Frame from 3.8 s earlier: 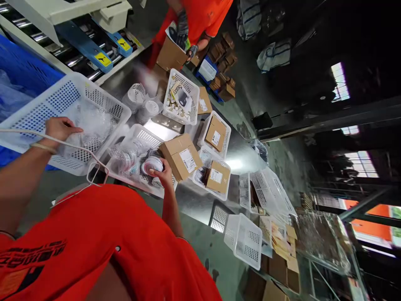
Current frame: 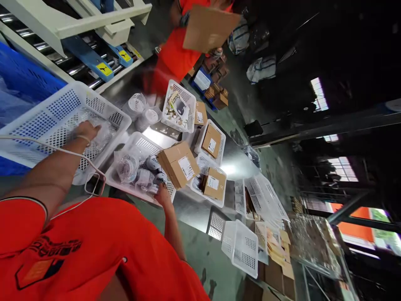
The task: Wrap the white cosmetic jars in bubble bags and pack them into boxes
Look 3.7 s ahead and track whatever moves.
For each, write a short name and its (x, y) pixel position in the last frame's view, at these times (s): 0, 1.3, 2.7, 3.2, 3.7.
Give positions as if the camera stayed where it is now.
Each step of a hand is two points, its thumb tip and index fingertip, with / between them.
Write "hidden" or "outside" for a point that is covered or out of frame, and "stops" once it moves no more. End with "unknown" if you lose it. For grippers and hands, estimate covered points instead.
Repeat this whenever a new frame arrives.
stack of white round jars: (159, 181) (103, 136) (153, 174) (146, 173) (147, 169)
clear bubble bag: (100, 134) (91, 149) (154, 176) (146, 176) (146, 172)
left hand: (104, 122)/(95, 127) (99, 149)/(96, 139) (155, 165)/(157, 162) (138, 165)/(146, 167) (95, 139)/(91, 137)
right hand: (157, 196)/(156, 189) (100, 145)/(112, 133) (157, 179)/(165, 178) unknown

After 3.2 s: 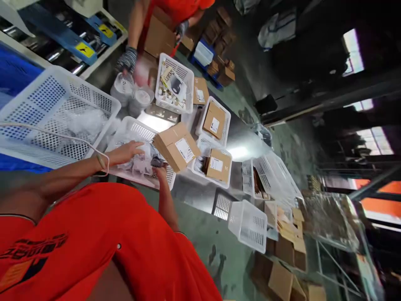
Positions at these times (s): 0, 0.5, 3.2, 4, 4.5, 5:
stack of white round jars: (159, 166) (157, 168) (158, 168) (127, 149) (96, 129) (96, 126)
clear bubble bag: (88, 123) (89, 125) hidden hidden (91, 129) (89, 138)
left hand: (133, 151)/(142, 153) (87, 128)/(82, 127) unknown

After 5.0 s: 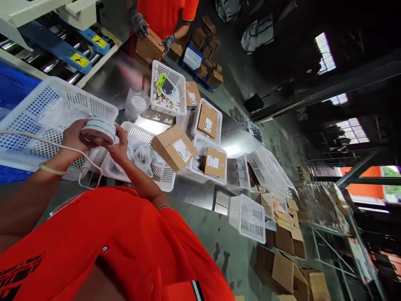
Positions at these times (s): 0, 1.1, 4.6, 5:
stack of white round jars: (98, 132) (140, 149) (135, 142) hidden
stack of white round jars: hidden hidden (127, 164) (112, 138)
clear bubble bag: (91, 144) (160, 157) (133, 141) hidden
left hand: (99, 136)/(93, 125) (142, 152)/(155, 136) (86, 126)/(83, 125) (84, 125)/(84, 123)
right hand: (95, 135)/(108, 126) (163, 162)/(171, 150) (128, 174)/(132, 161) (116, 136)/(112, 140)

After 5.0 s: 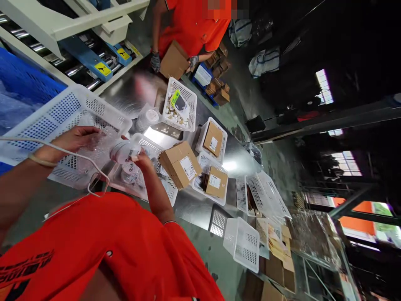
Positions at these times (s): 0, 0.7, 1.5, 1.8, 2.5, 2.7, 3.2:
stack of white round jars: (125, 151) (124, 142) (122, 149) (133, 148) (118, 143) (116, 146) (123, 146)
clear bubble bag: (105, 142) (94, 143) (104, 156) (104, 146) (105, 154) (104, 156) hidden
left hand: (102, 138)/(101, 134) (87, 136)/(79, 135) (111, 150)/(113, 145) (99, 142)/(103, 140) (110, 153)/(110, 137) (110, 153)/(110, 132) unknown
right hand: (129, 150)/(124, 152) (133, 146)/(130, 145) (126, 154)/(125, 146) (132, 153)/(136, 153) (118, 150)/(126, 143) (115, 155)/(121, 146) (129, 154)/(132, 143)

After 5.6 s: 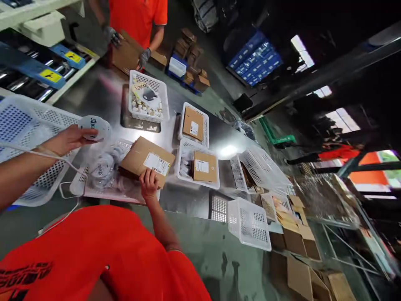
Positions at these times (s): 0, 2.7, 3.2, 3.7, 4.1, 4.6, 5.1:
stack of white round jars: hidden hidden (3, 229) (66, 167) (72, 175) (77, 170) (54, 196)
clear bubble bag: hidden outside outside (16, 192) (34, 170) (26, 175) (37, 179)
stack of flat labelled cardboard boxes: (148, 163) hidden (140, 171) stops
left hand: (95, 133)/(92, 132) outside unknown

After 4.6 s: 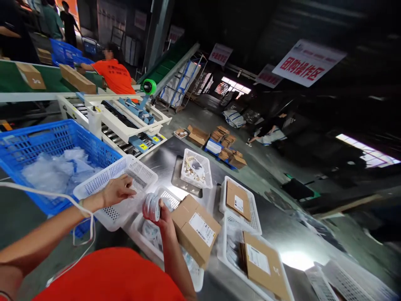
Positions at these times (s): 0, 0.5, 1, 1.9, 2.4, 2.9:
stack of white round jars: (152, 207) (142, 221) (136, 220) (142, 218) (140, 204) (139, 193)
clear bubble bag: (130, 199) (127, 205) (128, 209) (129, 209) (129, 198) (131, 193)
left hand: (130, 192)/(133, 194) (125, 194)/(127, 195) (126, 203)/(135, 199) (126, 197)/(137, 193) (125, 193)/(130, 187) (134, 199)/(135, 187)
right hand: (154, 200)/(156, 201) (136, 232)/(141, 211) (132, 237)/(130, 217) (137, 231)/(135, 216) unknown

